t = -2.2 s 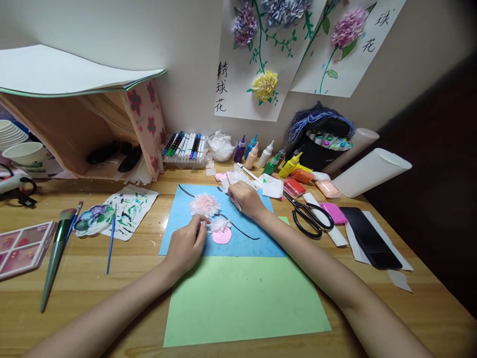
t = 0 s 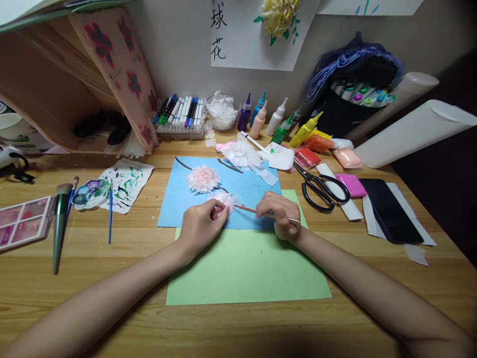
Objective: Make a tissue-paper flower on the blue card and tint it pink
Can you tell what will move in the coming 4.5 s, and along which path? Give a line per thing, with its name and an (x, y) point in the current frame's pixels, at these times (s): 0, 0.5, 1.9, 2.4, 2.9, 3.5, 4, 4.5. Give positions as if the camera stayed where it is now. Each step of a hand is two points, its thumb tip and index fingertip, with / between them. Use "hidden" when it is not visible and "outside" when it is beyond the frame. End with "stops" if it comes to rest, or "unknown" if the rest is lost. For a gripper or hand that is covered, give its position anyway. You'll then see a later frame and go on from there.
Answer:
wooden craft stick: (262, 213) (259, 212) (251, 198) (249, 191) (246, 188) (294, 149) (277, 180) (251, 205)
white tissue square: hidden hidden (266, 175) (266, 175) (266, 175) (266, 175) (265, 176) (234, 218)
left hand: (227, 207)/(224, 211) (228, 207)/(223, 211) (215, 210)/(203, 222) (215, 211)/(204, 224) (215, 211)/(204, 225) (213, 212)/(204, 224) (211, 209)/(201, 225) (223, 222)/(226, 212)
right hand: (276, 207)/(257, 221) (265, 208)/(251, 219) (254, 181)/(246, 206) (248, 173)/(241, 198) (240, 168)/(239, 196) (278, 140)/(266, 156) (272, 187)/(269, 188) (242, 219)/(240, 218)

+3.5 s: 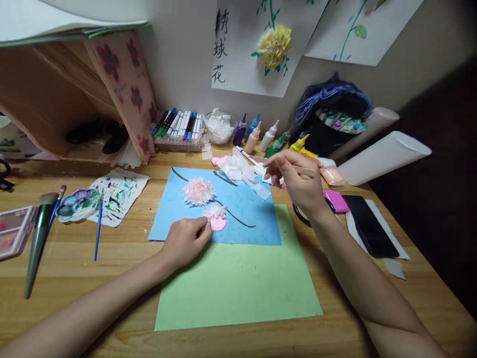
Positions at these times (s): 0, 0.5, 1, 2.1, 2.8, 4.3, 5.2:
wooden craft stick: (287, 170) (271, 195) (247, 221) (243, 235) (231, 203) (253, 205) (236, 239)
white tissue square: (262, 191) (260, 191) (230, 234) (218, 218) (215, 216) (215, 214) hidden
white tissue square: hidden hidden (250, 196) (250, 196) hidden (198, 225) (215, 219)
left hand: (209, 226)/(200, 239) (207, 224)/(197, 239) (220, 237)/(222, 226) (216, 219)/(211, 224) (211, 218)/(203, 229) (206, 221)/(204, 225) (211, 221)/(208, 226)
right hand: (273, 161)/(262, 174) (266, 201)/(263, 203) (238, 234)/(237, 234) (243, 230)/(237, 244) (222, 182)/(229, 211) (244, 210)/(244, 209) (240, 241)/(233, 251)

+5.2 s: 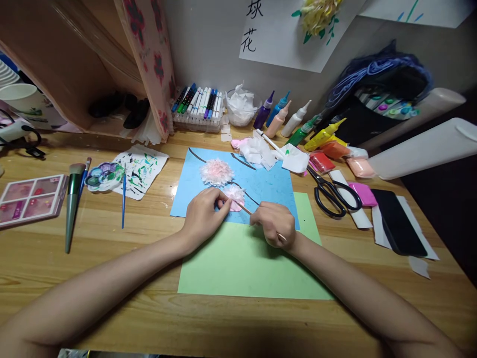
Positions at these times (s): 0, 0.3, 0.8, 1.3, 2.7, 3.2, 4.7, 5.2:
wooden craft stick: (259, 220) (258, 220) (252, 191) (260, 186) (289, 166) (291, 170) (267, 199) (270, 196)
white tissue square: hidden hidden hidden hidden (271, 171) (271, 176) (252, 214) (255, 213)
left hand: (230, 201)/(227, 206) (230, 199)/(226, 204) (227, 195)/(221, 206) (225, 195)/(220, 206) (229, 197)/(228, 213) (230, 198)/(228, 213) (248, 218)/(244, 221) (248, 217)/(243, 221)
right hand: (265, 221)/(254, 231) (262, 222)/(252, 230) (251, 172)/(250, 201) (256, 163)/(257, 194) (281, 170)/(280, 168) (281, 172)/(281, 175) (257, 211)/(260, 209) (262, 204)/(267, 205)

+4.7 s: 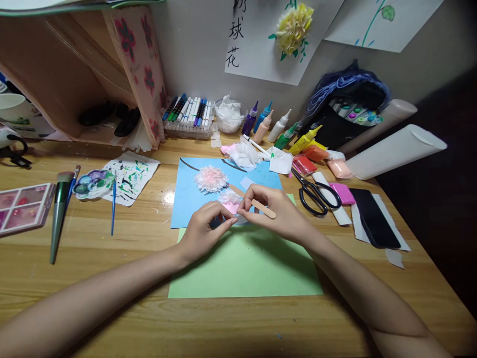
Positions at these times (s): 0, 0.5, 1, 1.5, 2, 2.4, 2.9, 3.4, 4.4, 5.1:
wooden craft stick: (253, 201) (255, 197) (256, 194) (252, 200) (255, 209) (250, 212) (245, 202) (235, 184) (241, 186) (256, 184)
white tissue square: (239, 216) (242, 214) (239, 219) (233, 210) (231, 205) (230, 204) (227, 199) (228, 198) stops
left hand: (236, 219)/(233, 223) (236, 218)/(232, 223) (233, 219)/(229, 223) (224, 212)/(221, 215) (220, 203)/(218, 207) (221, 202)/(217, 206) (219, 199)/(217, 202) (216, 198)/(215, 203) stops
right hand: (243, 212)/(246, 210) (248, 205)/(252, 206) (276, 177)/(262, 199) (253, 191)/(252, 212) (259, 199)/(257, 222) (249, 209)/(252, 224) (241, 187)/(248, 212) (225, 160)/(236, 190) (237, 160)/(244, 191) (256, 190)/(252, 195)

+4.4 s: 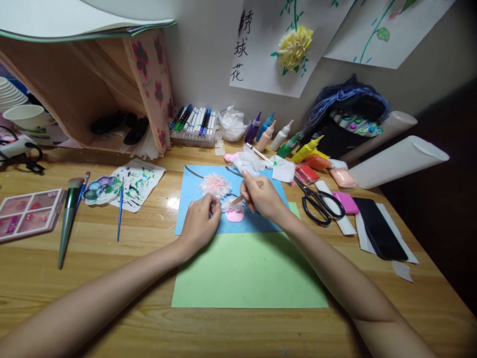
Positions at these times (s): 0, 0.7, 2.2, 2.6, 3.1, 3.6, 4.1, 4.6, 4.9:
wooden craft stick: (245, 194) (259, 191) (255, 207) (270, 199) (260, 231) (258, 224) (237, 187) (285, 191) (281, 197)
white tissue square: hidden (250, 191) (237, 214) (235, 210) (235, 209) (235, 207) (234, 208) (234, 206) hidden
left hand: (219, 205)/(219, 208) (217, 205)/(219, 207) (235, 220)/(234, 208) (232, 215)/(229, 216) (231, 210)/(226, 214) (225, 206)/(224, 211) (224, 205)/(222, 210) (222, 204)/(221, 211) (222, 204)/(218, 217)
right hand: (241, 169)/(248, 199) (259, 198)/(255, 202) (251, 220)/(256, 221) (270, 216)/(263, 215) (268, 236)/(264, 248) (259, 220)/(258, 236) (226, 166)/(236, 186) (276, 202)/(277, 199) (279, 204)/(276, 206)

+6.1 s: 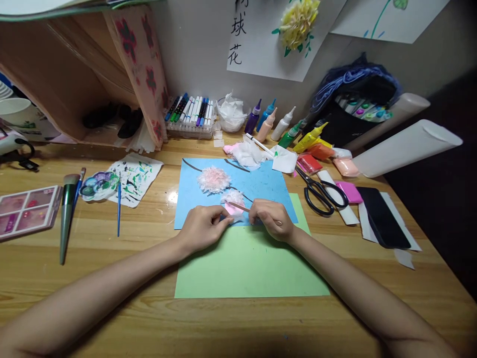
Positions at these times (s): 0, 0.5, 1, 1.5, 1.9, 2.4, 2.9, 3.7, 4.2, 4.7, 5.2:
wooden craft stick: (253, 213) (261, 220) (252, 220) (240, 201) (242, 206) (239, 196) (241, 197) (254, 164) (254, 160) (277, 169) (292, 163)
white tissue square: (236, 219) (234, 199) (234, 201) (230, 199) (230, 199) (230, 200) (230, 198) (232, 199) hidden hidden hidden
white tissue square: hidden hidden hidden hidden hidden hidden hidden (245, 156) (244, 156) (257, 173) (268, 176)
left hand: (232, 218)/(229, 222) (224, 204)/(221, 208) (223, 203)/(220, 206) (221, 201)/(218, 202) (222, 201)/(218, 201) (219, 198)/(218, 201) (217, 197)/(218, 200) (213, 197)/(217, 199) stops
right hand: (261, 212)/(253, 227) (272, 219)/(261, 234) (256, 219)/(253, 233) (232, 180)/(245, 208) (239, 191)/(248, 218) (230, 175)/(240, 204) (236, 173)/(249, 203) (252, 166)/(248, 167) (252, 166)/(248, 167) (265, 174)/(271, 171) (275, 172)/(283, 171)

